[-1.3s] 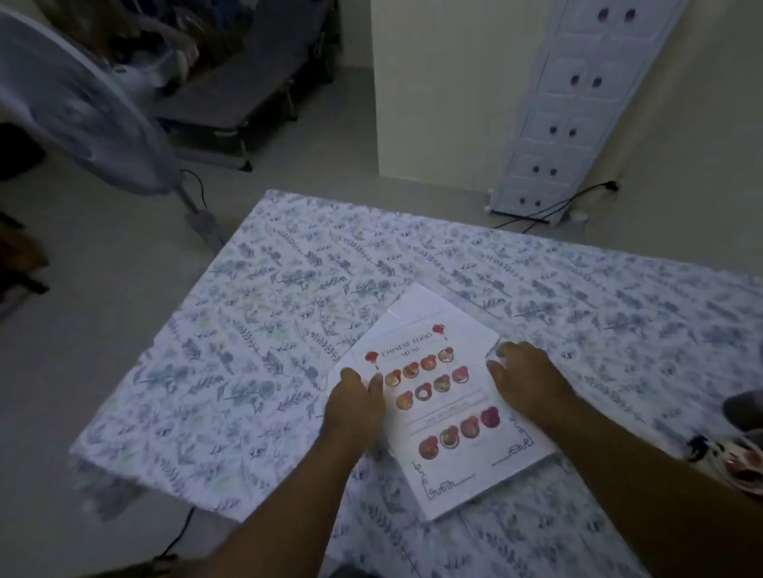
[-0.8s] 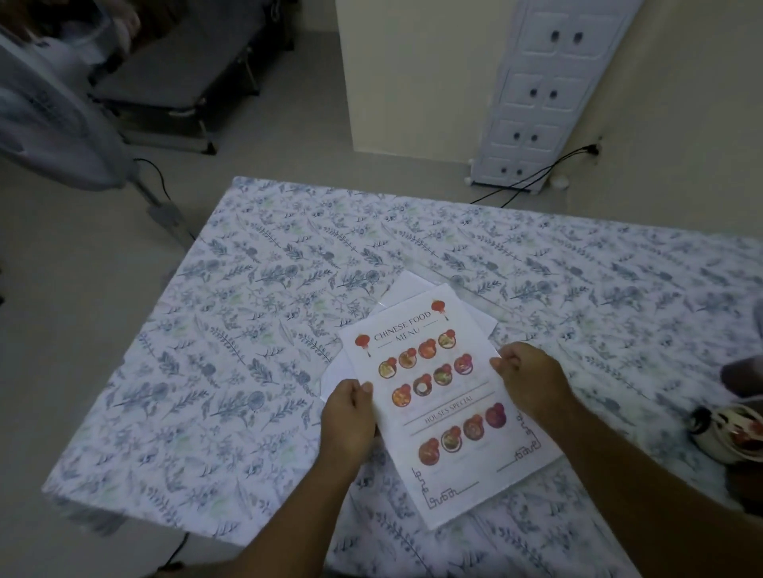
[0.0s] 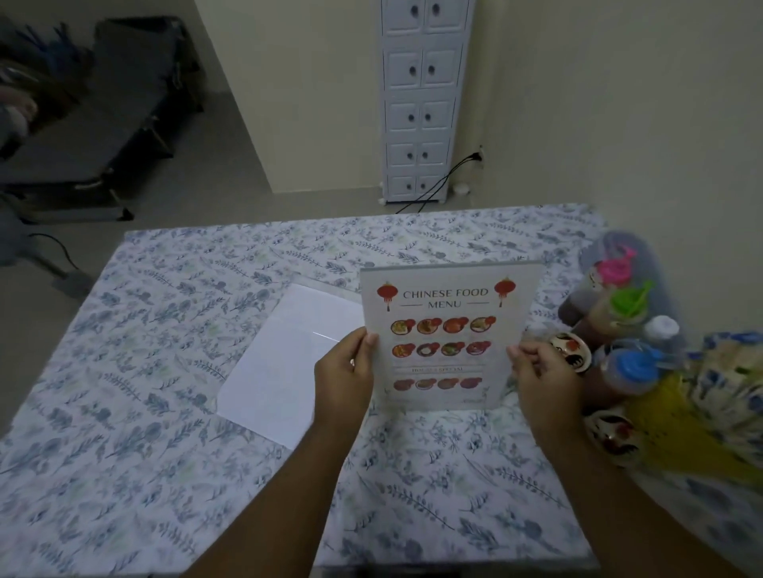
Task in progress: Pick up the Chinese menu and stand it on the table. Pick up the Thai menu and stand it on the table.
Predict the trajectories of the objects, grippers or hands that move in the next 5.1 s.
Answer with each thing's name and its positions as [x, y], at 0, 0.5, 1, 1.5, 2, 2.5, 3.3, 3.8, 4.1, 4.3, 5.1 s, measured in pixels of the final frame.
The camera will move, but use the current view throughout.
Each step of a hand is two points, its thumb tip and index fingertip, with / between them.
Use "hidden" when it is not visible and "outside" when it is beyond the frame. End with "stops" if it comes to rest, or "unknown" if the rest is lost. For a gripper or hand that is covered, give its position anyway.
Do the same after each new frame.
Thai food menu in clear stand: [293, 361] [293, 361] [293, 361] [293, 361] [289, 361] [254, 353] [224, 340] [235, 339] [233, 340] [222, 340] [210, 333]
left hand: [370, 334]/[388, 331] [370, 339]/[384, 342] [321, 385]/[312, 357] [231, 389]/[219, 373] [216, 381]/[222, 389] [173, 367]/[188, 354] [130, 337]/[147, 344] [138, 343]/[151, 347] [130, 347]/[149, 351] [125, 363]/[123, 345] [374, 387]/[345, 340]
right hand: [512, 350]/[509, 354] [511, 347]/[510, 355] [382, 427]/[385, 392] [301, 413]/[340, 376] [314, 396]/[330, 392] [304, 357]/[303, 340] [265, 329]/[262, 340] [270, 340]/[269, 353] [266, 341]/[264, 355] [257, 356]/[266, 337] [462, 411]/[478, 376]

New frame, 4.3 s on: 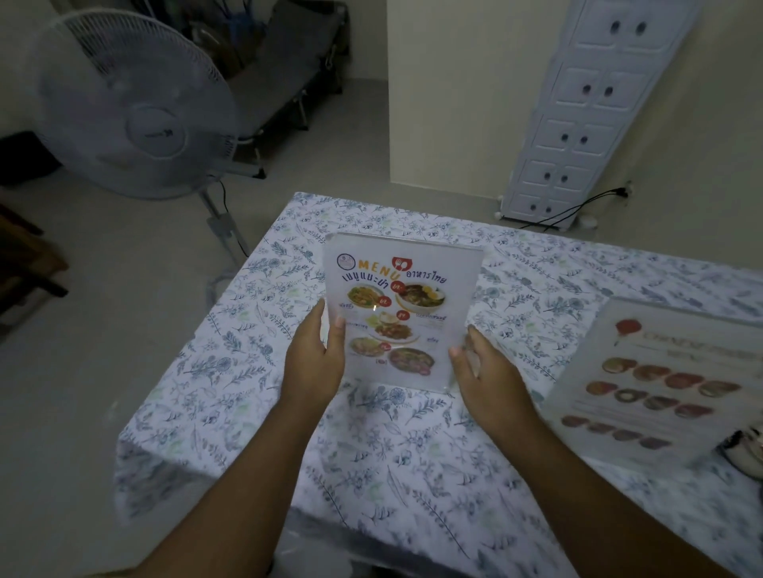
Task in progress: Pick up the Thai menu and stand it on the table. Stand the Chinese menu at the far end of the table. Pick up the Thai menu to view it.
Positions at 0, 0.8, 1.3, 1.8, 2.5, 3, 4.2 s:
Chinese food menu in clear stand: [646, 393] [646, 393] [651, 373] outside outside outside hidden
Thai food menu in clear stand: [395, 317] [379, 307] [379, 307] [379, 307] [379, 307] [379, 307] [388, 313]
left hand: [339, 316]/[329, 299] [580, 418]/[545, 358] [586, 335]/[617, 341] [749, 178]/outside [739, 215]/[742, 217] [740, 245]/[703, 229] [330, 290]/[331, 296]
right hand: [453, 347]/[455, 329] [683, 478]/[701, 445] [751, 378]/[743, 388] outside outside outside [445, 314]/[447, 326]

